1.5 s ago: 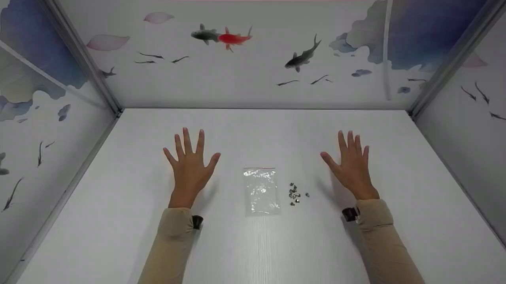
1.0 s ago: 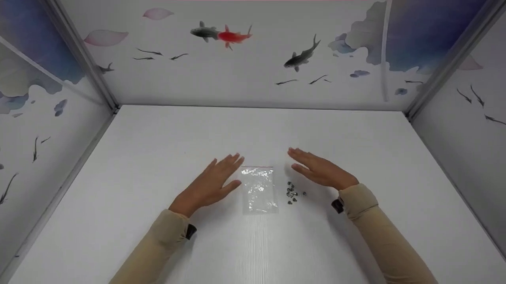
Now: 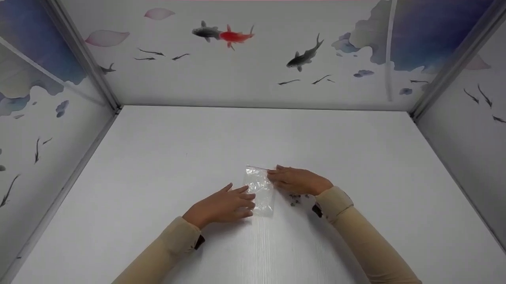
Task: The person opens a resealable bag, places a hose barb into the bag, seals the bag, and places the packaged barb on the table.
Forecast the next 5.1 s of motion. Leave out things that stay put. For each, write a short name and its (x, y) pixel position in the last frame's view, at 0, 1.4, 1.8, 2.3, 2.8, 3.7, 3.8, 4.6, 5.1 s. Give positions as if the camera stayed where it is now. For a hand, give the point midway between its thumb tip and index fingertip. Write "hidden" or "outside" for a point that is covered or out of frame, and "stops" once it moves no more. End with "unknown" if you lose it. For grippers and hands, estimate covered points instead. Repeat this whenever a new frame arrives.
clear resealable plastic bag: (259, 191) (250, 181) stops
left hand: (257, 211) (244, 185) (243, 186) (255, 185) (271, 181) stops
right hand: (275, 179) (276, 204) (276, 203) (278, 184) (282, 175) (277, 175) stops

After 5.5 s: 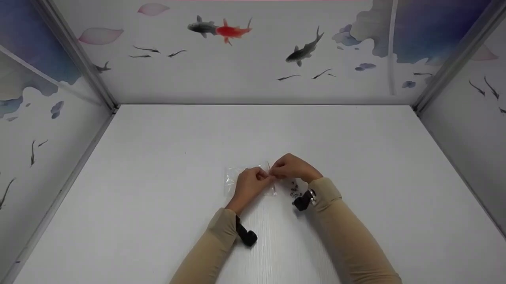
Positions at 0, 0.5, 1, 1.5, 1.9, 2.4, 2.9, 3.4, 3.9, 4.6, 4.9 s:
clear resealable plastic bag: (249, 181) (249, 180) (248, 180) (249, 180) (249, 181) (250, 180) (251, 181) (255, 184) (258, 187) (260, 190) (261, 189)
left hand: (274, 178) (273, 179) (273, 181) (272, 181) (270, 181) (268, 175) (263, 173) (261, 177) (261, 180) (258, 186) (259, 184)
right hand: (274, 175) (277, 176) (276, 178) (277, 179) (277, 178) (276, 174) (277, 175) (281, 176) (286, 179) stops

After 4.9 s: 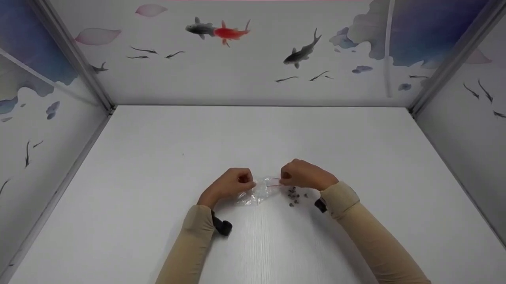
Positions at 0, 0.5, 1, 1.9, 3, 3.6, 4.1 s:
left hand: (257, 186) (264, 176) (274, 181) stops

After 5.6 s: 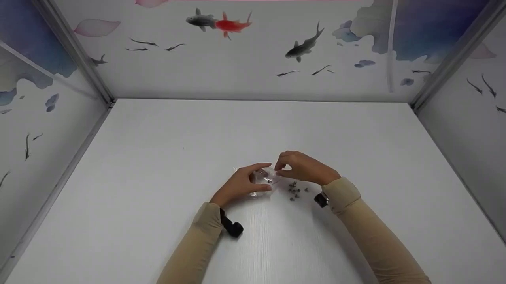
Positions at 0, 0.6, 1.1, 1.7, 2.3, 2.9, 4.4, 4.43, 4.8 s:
small metal hose barb: (294, 183) (294, 183) (294, 183) (294, 184) (294, 184) (292, 181) (278, 174) stops
right hand: (281, 175) (291, 179) (297, 184) (298, 186) (297, 186) (296, 183) (282, 177) stops

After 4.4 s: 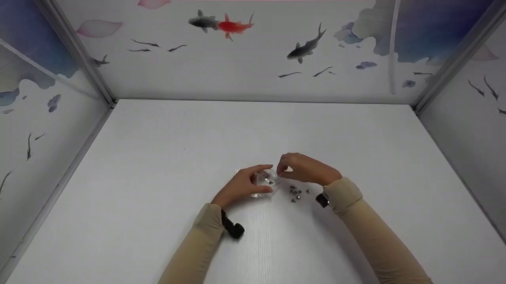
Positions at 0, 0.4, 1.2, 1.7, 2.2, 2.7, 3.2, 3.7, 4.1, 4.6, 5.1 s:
small metal hose barb: (279, 175) (275, 176) (267, 183) stops
small metal hose barb: (308, 191) (308, 191) (308, 191) (308, 191) (308, 191) (308, 192) (307, 191) (304, 187) (299, 181) (290, 177) (283, 175)
right hand: (283, 178) (280, 178) (285, 179) (295, 183) (306, 190) (311, 193) (311, 191) (307, 187) (302, 183) (294, 178) (286, 176)

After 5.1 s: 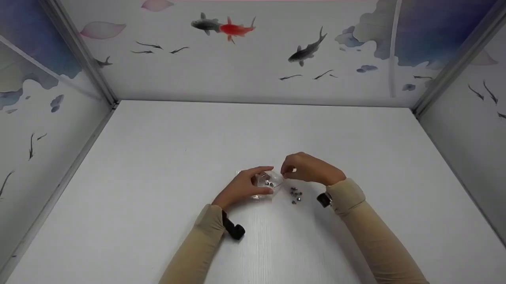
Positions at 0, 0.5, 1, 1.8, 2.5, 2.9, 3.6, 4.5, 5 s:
small metal hose barb: (284, 177) (279, 177) (276, 177) (268, 182) stops
small metal hose barb: (295, 189) (295, 189) (295, 189) (295, 189) (295, 189) (295, 189) (295, 188) (293, 186) (288, 180)
right hand: (287, 178) (282, 178) (280, 178) (287, 182) (297, 188) (297, 190) (297, 190) (296, 187) (292, 182)

